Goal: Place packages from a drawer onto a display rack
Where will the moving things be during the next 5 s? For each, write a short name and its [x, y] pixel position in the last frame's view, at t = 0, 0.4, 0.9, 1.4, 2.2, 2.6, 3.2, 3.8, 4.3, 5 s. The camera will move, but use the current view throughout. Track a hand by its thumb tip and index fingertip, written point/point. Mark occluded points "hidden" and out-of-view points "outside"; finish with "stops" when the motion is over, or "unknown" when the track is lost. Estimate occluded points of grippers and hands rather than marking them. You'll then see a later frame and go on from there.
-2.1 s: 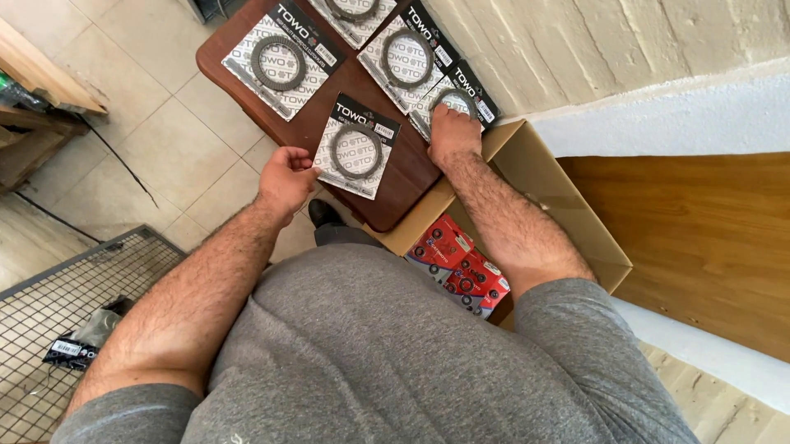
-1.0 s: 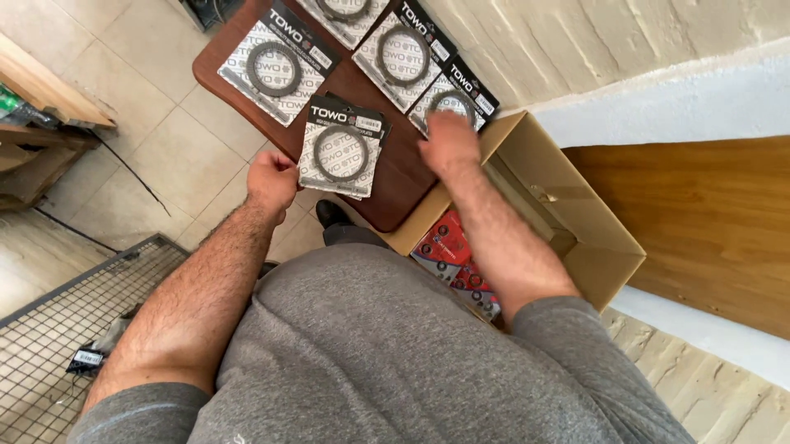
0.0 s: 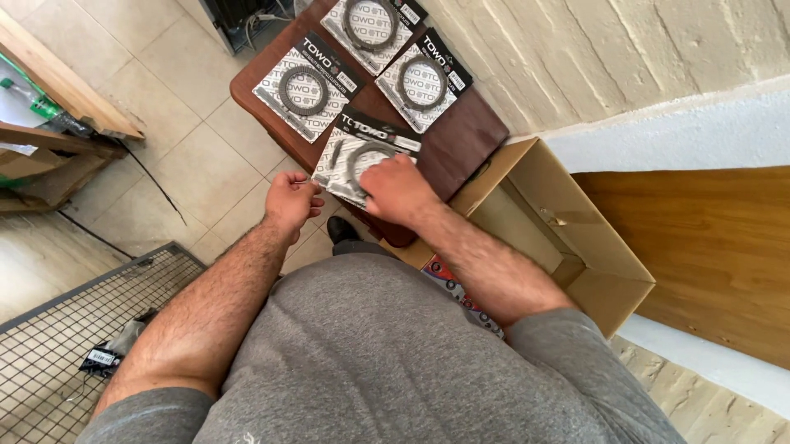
TOWO clutch plate package: [423, 80] [423, 80] [420, 80] [429, 98] [362, 166] stops
TOWO clutch plate package: hidden hidden hidden [407, 73] [407, 73] [428, 80] [410, 115] outside outside outside
left hand: [316, 182]/[303, 178] [292, 202]/[288, 198] [258, 215]/[260, 210] [260, 214]/[261, 211] [281, 211]/[285, 207] [249, 219]/[259, 213] [260, 220]/[267, 201] [189, 329]/[158, 307] outside outside
right hand: [370, 202]/[373, 191] [398, 130]/[407, 120] [427, 92]/[445, 104] [436, 101]/[457, 101] [409, 134]/[417, 150] [434, 98]/[437, 115] [440, 118]/[445, 132] [227, 241]/[251, 232] [53, 430]/outside outside

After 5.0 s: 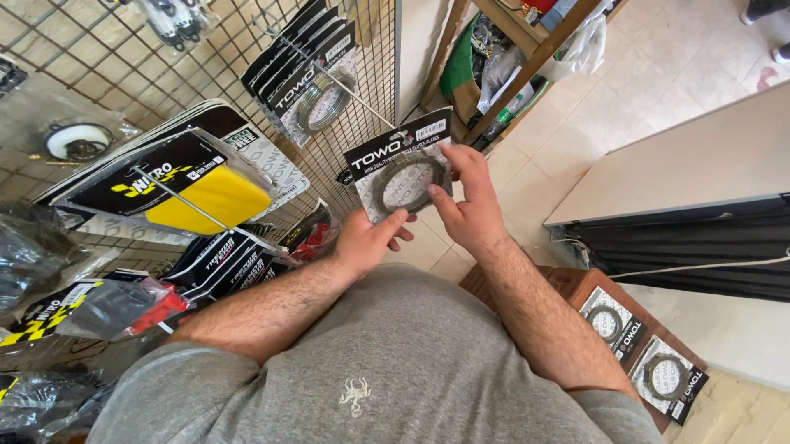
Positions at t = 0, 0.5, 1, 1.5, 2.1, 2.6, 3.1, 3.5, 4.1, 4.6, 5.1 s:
TOWO clutch plate package: [578, 382] [578, 382] [578, 382] [559, 373] [590, 369] [482, 233] [420, 177] [405, 165] [340, 102] hidden hidden
TOWO clutch plate package: [405, 173] [327, 105] hidden hidden hidden [330, 99] [330, 99] [330, 99] hidden hidden hidden
left hand: [411, 207]/[417, 215] [334, 134]/[335, 142] [377, 162]/[386, 175] [475, 237]/[480, 242] [484, 269]/[494, 260] [461, 264]/[459, 261] [407, 223]/[412, 207] [401, 205]/[403, 217] [338, 138]/[340, 146] [399, 176]/[408, 184] [473, 244]/[482, 246]
right hand: [434, 185]/[446, 148] [456, 240]/[458, 224] [593, 369]/[592, 368] [565, 391]/[553, 405] [609, 390]/[622, 383] [499, 243]/[514, 218] [453, 187]/[462, 152] [442, 183]/[455, 144] [492, 286]/[493, 268] [586, 406]/[585, 413] [561, 389]/[562, 407]

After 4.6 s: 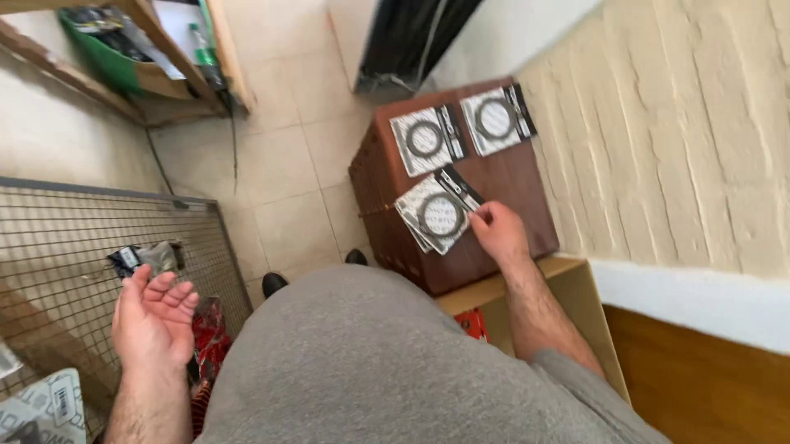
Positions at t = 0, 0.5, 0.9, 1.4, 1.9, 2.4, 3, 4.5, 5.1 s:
TOWO clutch plate package: hidden hidden [429, 210] [429, 210] hidden hidden hidden [453, 211] [266, 221]
TOWO clutch plate package: [441, 210] [446, 209] [461, 218] [305, 223] [153, 297] [58, 327] outside hidden outside
left hand: [124, 279]/[146, 269] [247, 248]/[256, 240] [252, 252]/[261, 242] [265, 291]/[266, 257] [183, 330]/[173, 320] [124, 347]/[115, 338] [38, 334]/[82, 342] [258, 240]/[270, 230] [273, 272]/[269, 240]
right hand: [469, 216]/[475, 219] [448, 224]/[464, 229] [475, 223]/[479, 211] [347, 213]/[348, 172] [234, 259]/[199, 221] [138, 275]/[85, 247] [227, 247]/[199, 224] [466, 218]/[466, 215] [322, 215]/[312, 187]

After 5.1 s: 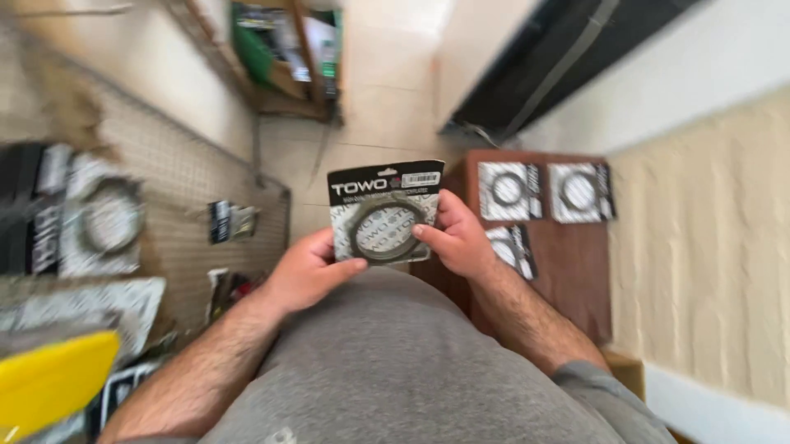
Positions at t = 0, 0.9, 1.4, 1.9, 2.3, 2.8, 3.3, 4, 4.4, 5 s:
TOWO clutch plate package: [507, 253] [507, 253] [507, 253] [507, 253] [500, 252] [512, 262] [416, 215] [204, 223] [196, 222] [135, 207]
TOWO clutch plate package: [385, 215] [203, 234] [178, 228] [114, 213] [112, 213] [110, 213] [107, 213] [107, 213] [107, 213] hidden
left hand: [360, 262]/[365, 234] [255, 270]/[254, 259] [237, 246]/[249, 257] [158, 240]/[176, 245] [231, 231]/[250, 230] [321, 220]/[331, 219] [380, 256]/[381, 213] [244, 253]/[232, 239] [234, 246]/[224, 235] [161, 233]/[149, 239]
right hand: [417, 228]/[418, 202] [250, 199]/[229, 175] [239, 197]/[222, 167] [374, 236]/[367, 224] [509, 267]/[521, 282] [519, 276]/[525, 289] [438, 217]/[456, 225] [357, 235]/[368, 238] [367, 233]/[377, 239] [398, 243]/[407, 245]

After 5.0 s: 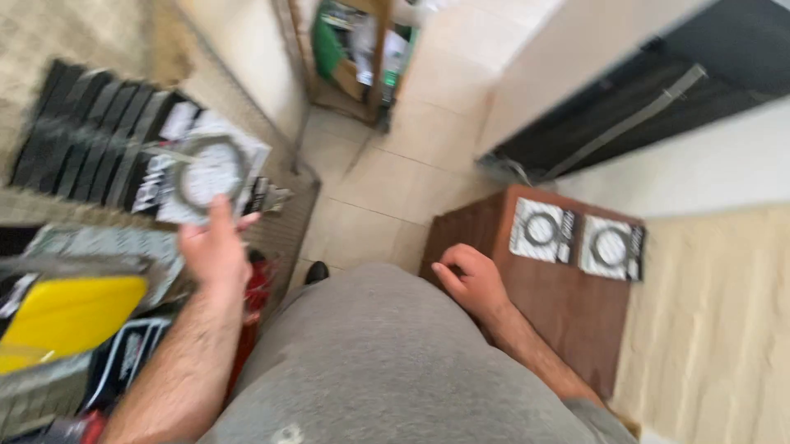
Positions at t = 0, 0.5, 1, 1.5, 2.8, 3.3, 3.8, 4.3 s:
TOWO clutch plate package: [611, 248] [611, 248] [622, 254] [613, 270] [278, 202] [222, 181] [217, 177] [217, 177]
TOWO clutch plate package: hidden hidden hidden [617, 249] [617, 249] [617, 249] [617, 249] [608, 274]
left hand: [220, 199]/[205, 201] [297, 206]/[312, 213] [341, 214]/[351, 219] [355, 215]/[364, 216] [294, 239]/[293, 249] [251, 211]/[259, 229] [307, 216]/[316, 221] [378, 234]/[384, 233]
right hand: [434, 263]/[442, 268] [535, 245]/[547, 235] [617, 264]/[602, 278] [615, 284]/[616, 284] [316, 195]/[302, 167] [396, 229]/[394, 208] [592, 290]/[593, 290] [606, 280]/[600, 290]

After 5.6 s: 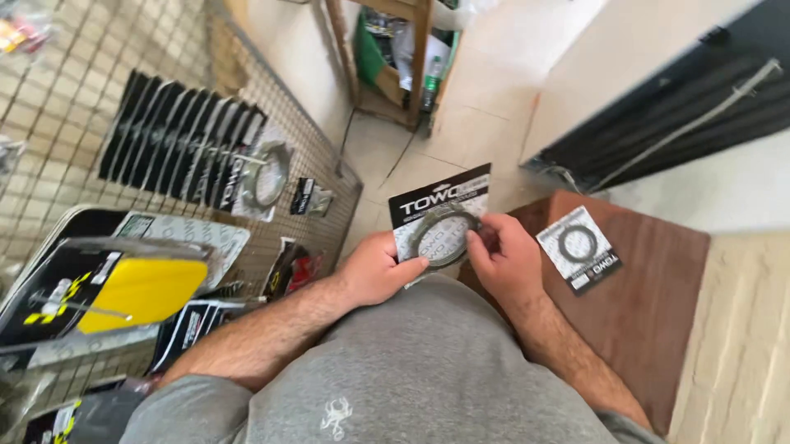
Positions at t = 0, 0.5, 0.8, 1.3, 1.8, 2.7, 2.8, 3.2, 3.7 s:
TOWO clutch plate package: [441, 226] [318, 195] [317, 195] [289, 181] [274, 174] stops
TOWO clutch plate package: [579, 249] [579, 249] [579, 249] [578, 244] [573, 241] [551, 288] [547, 291] [519, 286] [436, 250]
left hand: [420, 262]/[425, 250] [328, 236]/[326, 224] [324, 233]/[323, 221] [300, 219]/[300, 214] [320, 234]/[325, 232] [497, 284]/[487, 272] [513, 292]/[498, 276] [521, 281]/[514, 273] [421, 270]/[419, 245]
right hand: [467, 236]/[477, 221] [457, 250]/[459, 237] [464, 253]/[468, 239] [545, 260]/[563, 245] [571, 251]/[587, 263] [563, 298]/[576, 292] [560, 306]/[574, 299] [532, 304]/[545, 294] [455, 260]/[473, 240]

